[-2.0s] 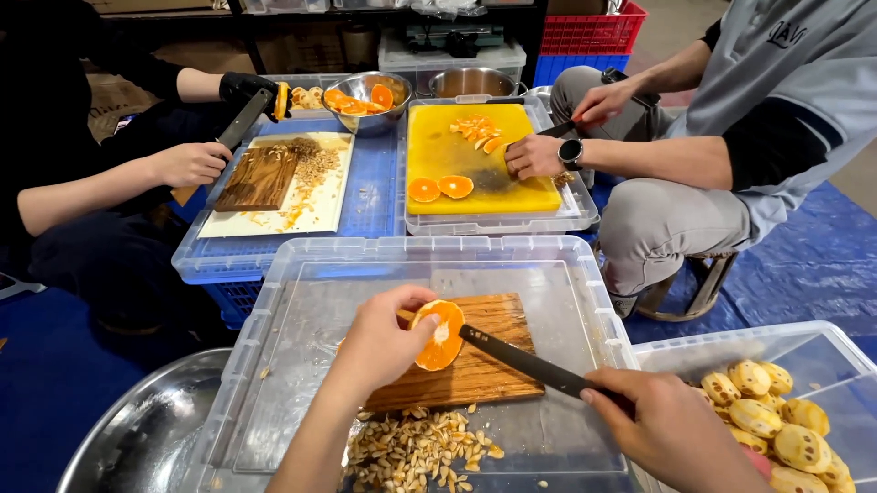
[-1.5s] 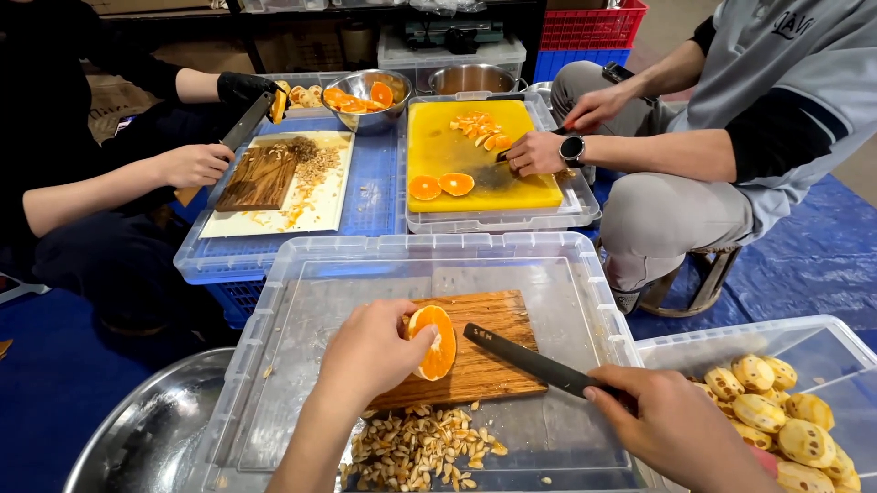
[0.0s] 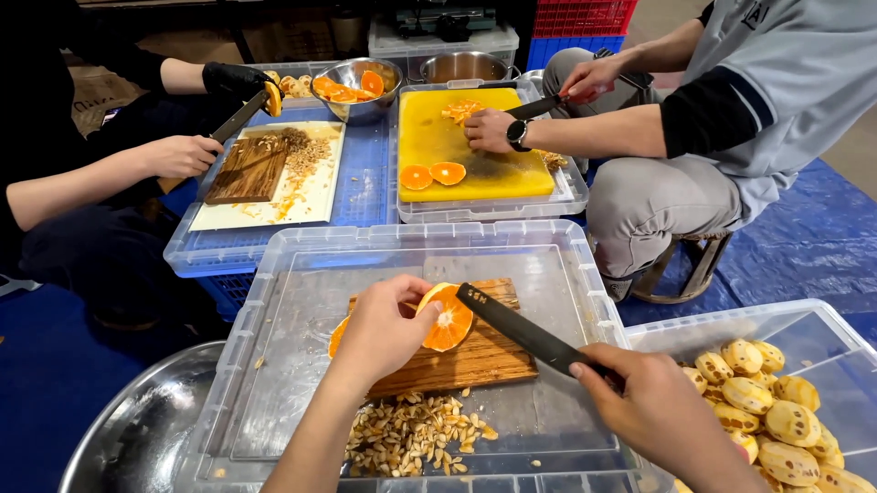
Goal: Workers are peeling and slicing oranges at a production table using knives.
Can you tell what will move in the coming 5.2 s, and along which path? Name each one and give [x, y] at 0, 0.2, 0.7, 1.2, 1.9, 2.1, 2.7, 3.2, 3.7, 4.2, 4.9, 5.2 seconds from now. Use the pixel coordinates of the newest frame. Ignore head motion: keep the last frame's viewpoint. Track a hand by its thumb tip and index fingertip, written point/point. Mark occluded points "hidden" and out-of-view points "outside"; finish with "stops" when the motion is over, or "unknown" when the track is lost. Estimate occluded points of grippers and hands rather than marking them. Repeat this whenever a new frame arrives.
black-bladed knife with pink handle: [559, 355] [552, 360] [554, 361] [551, 364] [558, 351] [559, 349] [563, 349] [574, 351] [561, 359] [557, 365] [563, 358] [565, 372]
peeled orange slice: [444, 316] [442, 316] [444, 318] [442, 322] [439, 324] [438, 325] [439, 328] [438, 327] [441, 330] [445, 340] [435, 328] [429, 319]
left hand: [436, 302]/[440, 302] [437, 301]/[438, 297] [438, 303]/[448, 297] [434, 306]/[446, 303] [429, 307]/[441, 302] [427, 309]/[440, 302] [428, 313]/[443, 310] [428, 312]/[435, 308] [437, 315]/[436, 315] [438, 317]/[445, 316] [427, 301]/[436, 301] [419, 291]/[427, 290]
right hand: [580, 371]/[573, 376] [571, 375]/[564, 379] [574, 373]/[572, 387] [569, 375]/[578, 397] [570, 361]/[570, 366] [573, 361]/[572, 359] [582, 361]/[577, 357] [591, 363]/[592, 371] [581, 369]/[580, 378] [572, 372]/[567, 370] [578, 373]/[573, 366] [578, 383]/[573, 382]

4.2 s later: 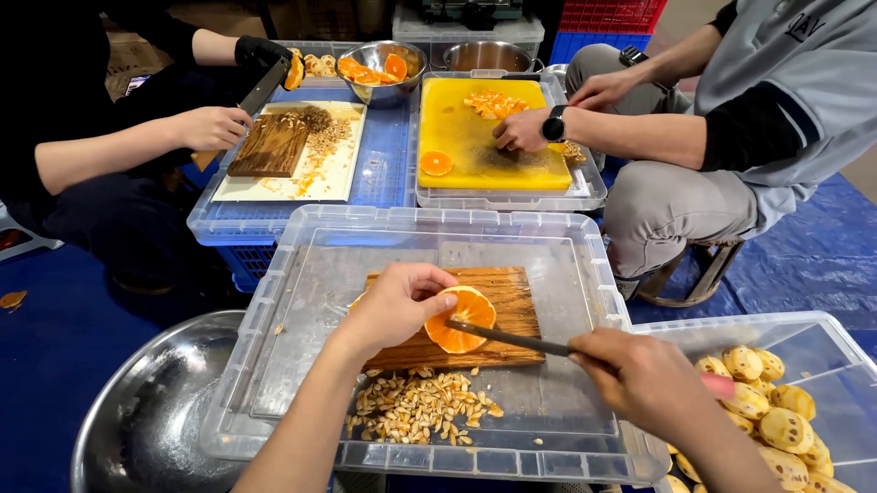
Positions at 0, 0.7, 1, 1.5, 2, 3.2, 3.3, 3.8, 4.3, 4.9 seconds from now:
black-bladed knife with pink handle: [565, 351] [571, 345] [572, 358] [556, 363] [540, 346] [562, 333] [564, 333] [579, 338] [562, 344] [560, 341]
peeled orange slice: [460, 319] [451, 307] [446, 298] [437, 286] [401, 257] [449, 293] [450, 292] [452, 305] [447, 278] [454, 285]
left hand: [456, 296]/[462, 296] [446, 281]/[454, 281] [439, 271]/[446, 270] [430, 261]/[434, 258] [384, 233]/[386, 230] [442, 269]/[457, 271] [439, 281]/[455, 257] [446, 294]/[449, 298] [437, 271]/[442, 271] [445, 281]/[451, 259]
right hand: [579, 358]/[574, 357] [585, 359]/[580, 353] [584, 369]/[579, 368] [568, 372]/[565, 369] [554, 360]/[546, 354] [574, 343]/[575, 345] [576, 343]/[574, 345] [593, 348]/[589, 354] [574, 353]/[575, 369] [572, 352]/[568, 363]

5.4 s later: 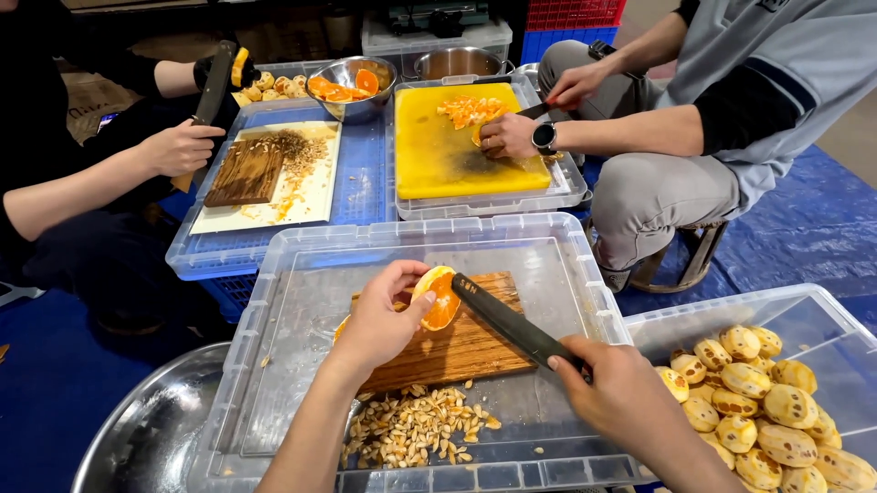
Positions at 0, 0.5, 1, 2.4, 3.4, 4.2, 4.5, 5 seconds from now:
black-bladed knife with pink handle: [547, 351] [545, 351] [559, 340] [557, 342] [563, 335] [571, 335] [571, 337] [567, 341]
left hand: [432, 293]/[434, 276] [432, 287]/[434, 277] [434, 297]/[441, 285] [426, 298]/[440, 273] [439, 298]/[451, 287] [432, 298]/[452, 279] [432, 297]/[443, 266] [440, 294]/[451, 282]
right hand: [556, 361]/[563, 374] [558, 363]/[561, 373] [572, 354]/[565, 345] [572, 355]/[571, 353] [579, 347]/[573, 344] [589, 350]/[579, 339] [586, 350]/[582, 346] [583, 351]/[585, 360]

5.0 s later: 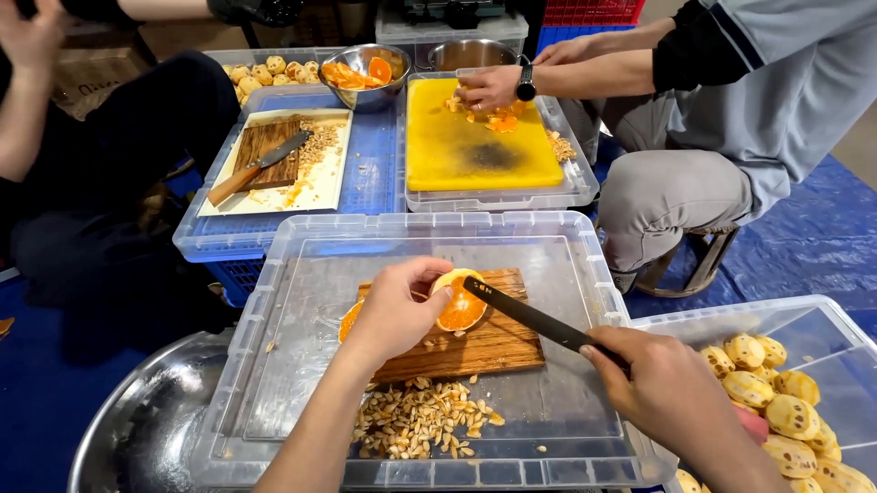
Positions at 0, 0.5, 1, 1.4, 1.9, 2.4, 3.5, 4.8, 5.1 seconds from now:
black-bladed knife with pink handle: [575, 341] [581, 338] [585, 337] [581, 340] [574, 345] [580, 335] [584, 342] [596, 350] [572, 358]
peeled orange slice: [459, 300] [465, 304] [463, 303] [462, 300] [462, 298] [468, 302] [465, 291] [466, 293] [446, 279]
left hand: [450, 288]/[461, 276] [455, 289]/[467, 278] [449, 285]/[463, 273] [449, 280]/[456, 266] [452, 289]/[460, 278] [454, 294]/[468, 278] [452, 291]/[464, 261] [442, 295]/[456, 262] [429, 275]/[435, 248]
right hand: [591, 352]/[592, 362] [596, 351]/[589, 348] [599, 353]/[587, 345] [595, 354]/[588, 342] [588, 354]/[580, 354] [595, 348]/[588, 345] [598, 355]/[592, 353] [604, 358]/[603, 360] [578, 364]/[575, 361]

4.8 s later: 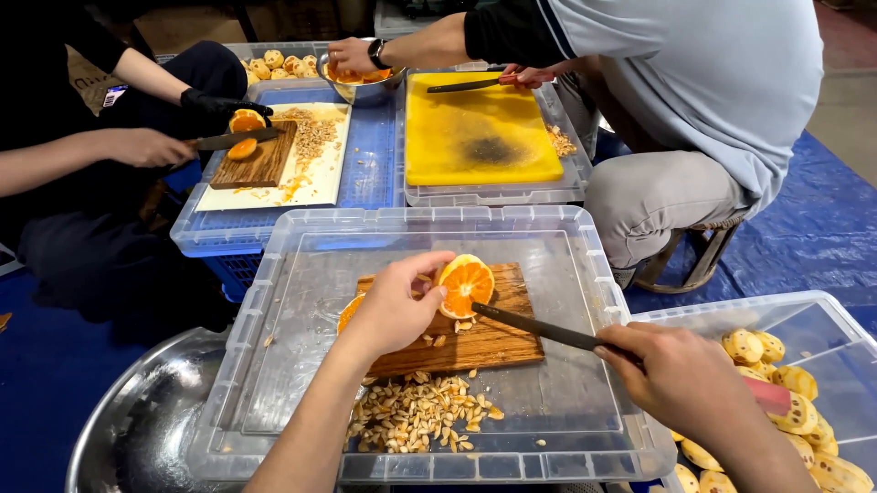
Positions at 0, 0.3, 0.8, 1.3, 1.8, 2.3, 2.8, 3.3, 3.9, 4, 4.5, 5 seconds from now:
black-bladed knife with pink handle: [595, 344] [571, 351] [562, 363] [554, 335] [557, 339] [557, 345] [562, 350] [565, 340] [577, 337] [579, 332] [570, 336] [565, 343]
peeled orange slice: [465, 286] [445, 272] [441, 273] [446, 276] [450, 286] [452, 287] [455, 293] stops
left hand: [441, 288]/[455, 256] [428, 268]/[434, 242] [425, 268]/[434, 248] [437, 266]/[440, 250] [438, 270]/[441, 252] [444, 277]/[448, 249] [442, 276]/[454, 259] stops
right hand: [603, 351]/[602, 354] [577, 358]/[574, 355] [569, 377]/[559, 372] [565, 348]/[563, 346] [568, 352]/[569, 355] [567, 357]/[566, 362] [566, 359]/[580, 388] [576, 352]/[581, 369] [589, 346]/[581, 346] [591, 343]/[587, 347] [585, 347]/[582, 353] [580, 353]/[571, 346]

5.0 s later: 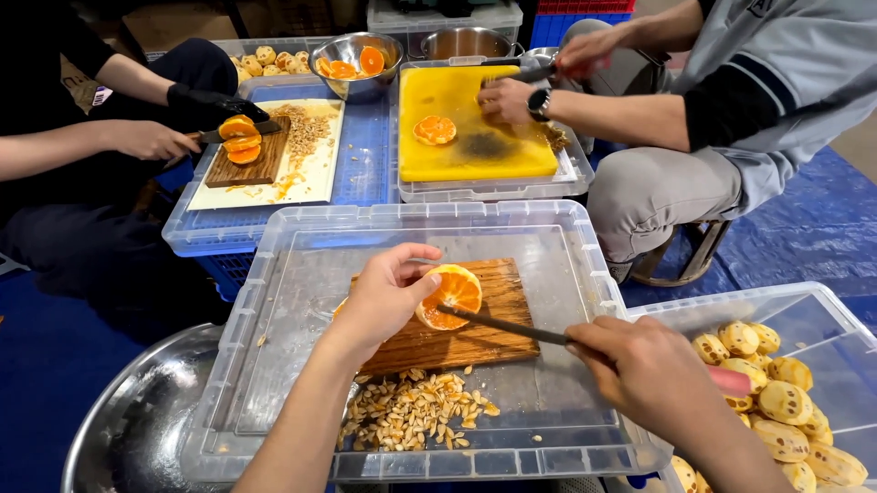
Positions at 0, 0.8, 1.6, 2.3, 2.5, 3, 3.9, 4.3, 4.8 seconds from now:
black-bladed knife with pink handle: [562, 340] [551, 341] [551, 350] [566, 355] [570, 352] [573, 345] [587, 335] [567, 335] [565, 340]
peeled orange slice: [448, 297] [450, 281] [448, 279] [445, 278] [446, 278] [443, 279] [464, 275] [466, 274] [468, 282]
left hand: [438, 276]/[443, 260] [438, 265]/[446, 249] [435, 276]/[459, 266] [420, 286]/[467, 271] [420, 287]/[467, 272] [420, 282]/[453, 255] [449, 281]/[457, 241] [455, 278]/[459, 250] [453, 274]/[458, 249]
right hand: [577, 350]/[568, 343] [560, 353]/[576, 378] [553, 360]/[563, 377] [569, 369]/[566, 375] [573, 365]/[571, 372] [585, 364]/[579, 377] [600, 351]/[594, 349] [582, 350]/[580, 357] [577, 354]/[583, 376]

